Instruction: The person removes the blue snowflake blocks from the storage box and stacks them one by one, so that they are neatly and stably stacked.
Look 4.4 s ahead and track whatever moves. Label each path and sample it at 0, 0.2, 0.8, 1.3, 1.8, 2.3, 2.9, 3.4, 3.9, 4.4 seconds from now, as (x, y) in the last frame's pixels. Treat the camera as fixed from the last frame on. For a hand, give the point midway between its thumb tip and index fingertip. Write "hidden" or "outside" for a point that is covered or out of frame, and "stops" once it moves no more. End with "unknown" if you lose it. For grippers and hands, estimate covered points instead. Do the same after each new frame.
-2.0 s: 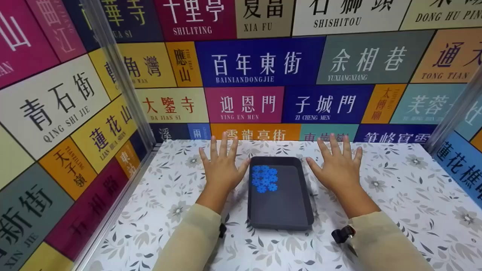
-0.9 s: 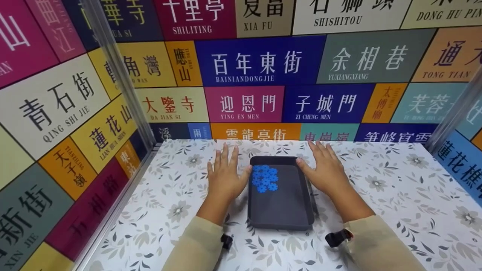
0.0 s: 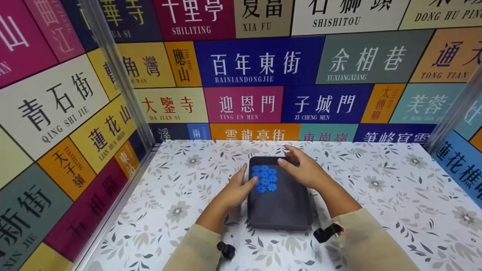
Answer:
blue snowflake block: (272, 187) (272, 187) (272, 187) (272, 187) (272, 187) (270, 187) (270, 187) (270, 185) (272, 176) (290, 168)
left hand: (256, 166) (257, 170) (257, 178) stops
right hand: (286, 149) (281, 151) (275, 168) (276, 178) (277, 181) (277, 183) (277, 184) (278, 182) (281, 169) (297, 162)

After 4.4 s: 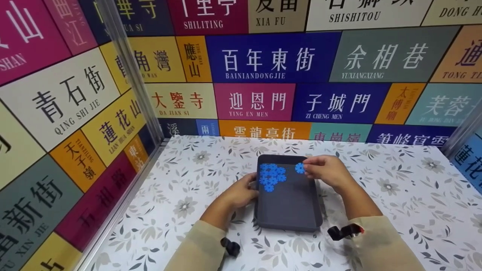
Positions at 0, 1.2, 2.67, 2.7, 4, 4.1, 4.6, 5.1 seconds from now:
blue snowflake block: (300, 168) (329, 177) stops
right hand: (307, 162) (337, 171) (334, 165) (334, 164) (298, 156) (295, 156) (287, 154) (285, 161)

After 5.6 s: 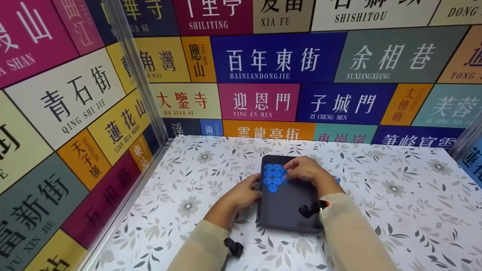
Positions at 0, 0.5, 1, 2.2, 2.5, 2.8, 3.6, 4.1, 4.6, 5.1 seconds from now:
blue snowflake block: (284, 179) (284, 178) (285, 179) (284, 166) (287, 159) (300, 160) (335, 172) (335, 179) stops
right hand: (289, 170) (290, 174) (290, 176) (290, 159) (294, 152) (308, 153) (341, 167) (343, 173) stops

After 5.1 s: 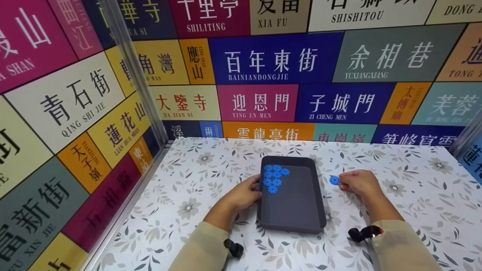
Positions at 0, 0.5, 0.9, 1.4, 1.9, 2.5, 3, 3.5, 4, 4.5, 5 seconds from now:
right hand: (342, 174) (342, 174) (342, 168) (328, 161) (314, 161) (296, 154) (291, 158) (290, 165) (290, 167) (290, 168) (292, 161)

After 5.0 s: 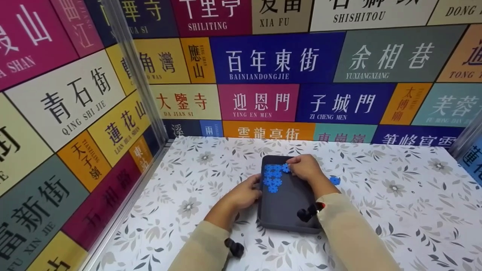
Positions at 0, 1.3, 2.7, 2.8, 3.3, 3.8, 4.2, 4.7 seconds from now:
blue snowflake block: (285, 168) (302, 161) (335, 179) stops
right hand: (292, 161) (310, 154) (342, 172) (341, 172) (342, 172) (342, 172) (343, 170) (335, 166)

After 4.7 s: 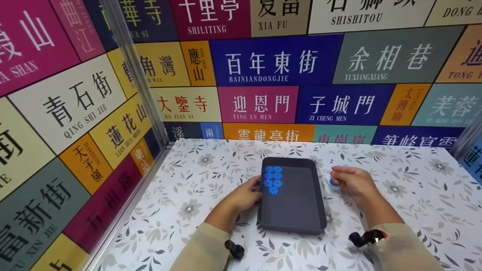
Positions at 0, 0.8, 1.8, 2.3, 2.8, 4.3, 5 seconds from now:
blue snowflake block: (273, 190) (273, 190) (273, 190) (273, 190) (273, 190) (272, 189) (276, 180)
right hand: (335, 167) (307, 158) (282, 156) (277, 177) (279, 186) (279, 185) (283, 172)

